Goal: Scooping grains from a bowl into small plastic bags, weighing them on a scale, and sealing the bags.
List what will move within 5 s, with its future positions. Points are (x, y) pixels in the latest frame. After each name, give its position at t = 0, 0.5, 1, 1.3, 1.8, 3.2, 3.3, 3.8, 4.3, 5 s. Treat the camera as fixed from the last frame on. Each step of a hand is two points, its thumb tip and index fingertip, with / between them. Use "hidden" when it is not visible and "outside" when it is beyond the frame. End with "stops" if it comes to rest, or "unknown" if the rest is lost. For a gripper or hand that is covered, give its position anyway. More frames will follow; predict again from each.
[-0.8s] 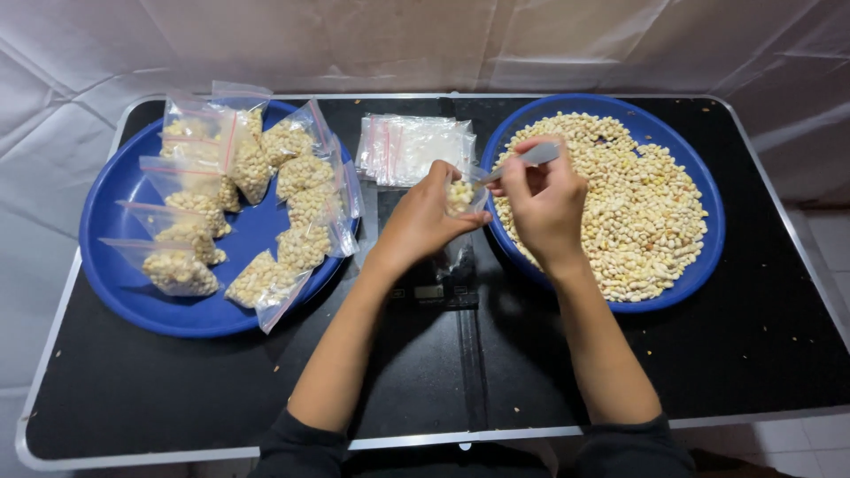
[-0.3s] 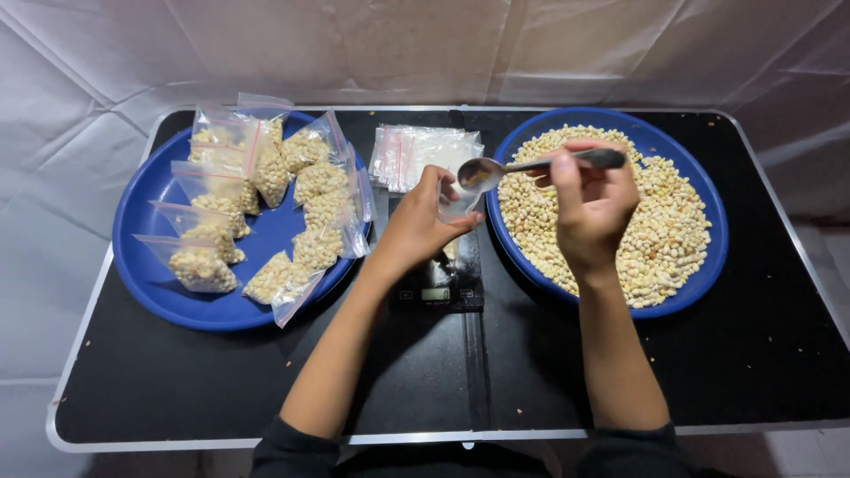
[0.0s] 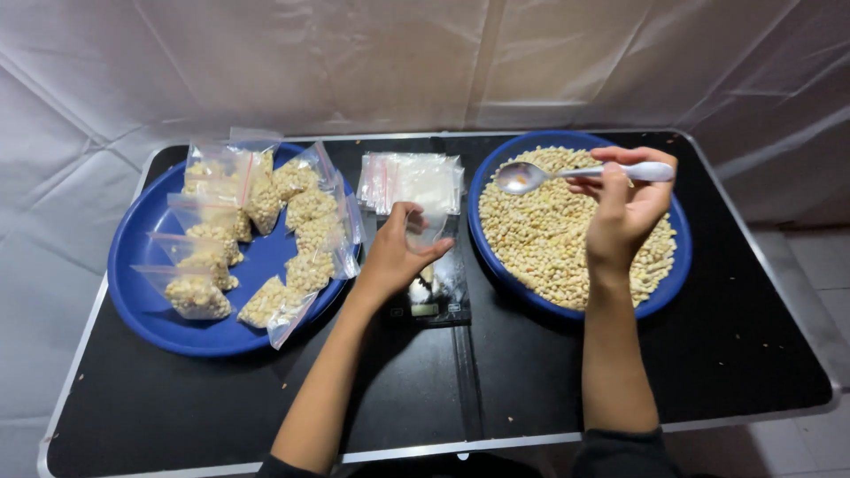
metal spoon: (578, 174) (664, 241) (605, 271) (596, 259) (614, 254) (482, 225) (461, 234) (502, 214) (618, 216) (633, 268)
small clear zip bag: (426, 242) (412, 244) (409, 246) (408, 247) (415, 251) (438, 255) (438, 253) (431, 233) (411, 239) (422, 234)
left hand: (451, 249)/(419, 218) (441, 259)/(407, 211) (445, 266)/(398, 215) (441, 257)/(403, 224) (440, 259)/(408, 227) (466, 271)/(433, 222) (465, 275)/(434, 223) (455, 240)/(428, 203) (441, 257)/(406, 205) (447, 262)/(420, 200)
right hand: (615, 159)/(629, 158) (694, 237)/(714, 233) (602, 261)/(617, 267) (614, 256)/(626, 258) (642, 259)/(657, 264) (494, 213)/(504, 210) (464, 232)/(464, 222) (512, 223)/(518, 223) (645, 211)/(661, 213) (659, 261)/(670, 258)

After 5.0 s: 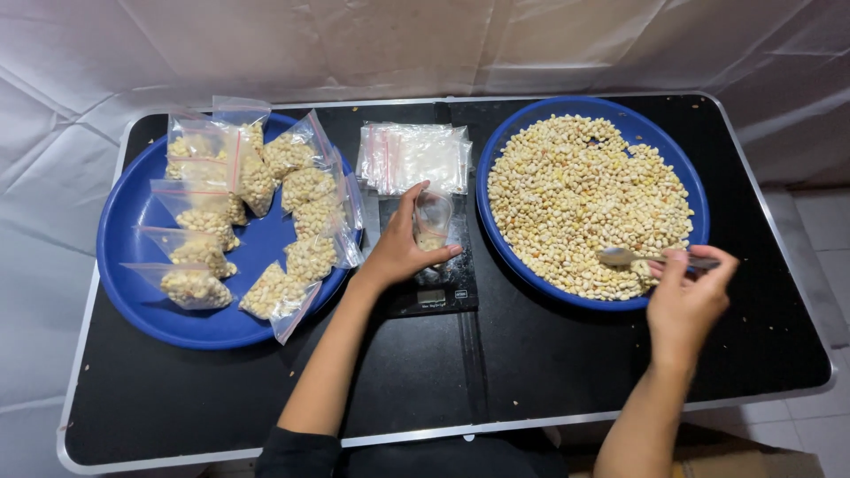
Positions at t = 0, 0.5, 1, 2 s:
metal spoon: (653, 260) (617, 237) (637, 232) (505, 189)
left hand: (458, 254)/(428, 185) (464, 249)/(428, 184) (466, 235)/(435, 186) (466, 242)/(434, 188)
right hand: (682, 254)/(694, 251) (635, 234)/(647, 232) (670, 231)/(687, 233) (531, 172)/(546, 169)

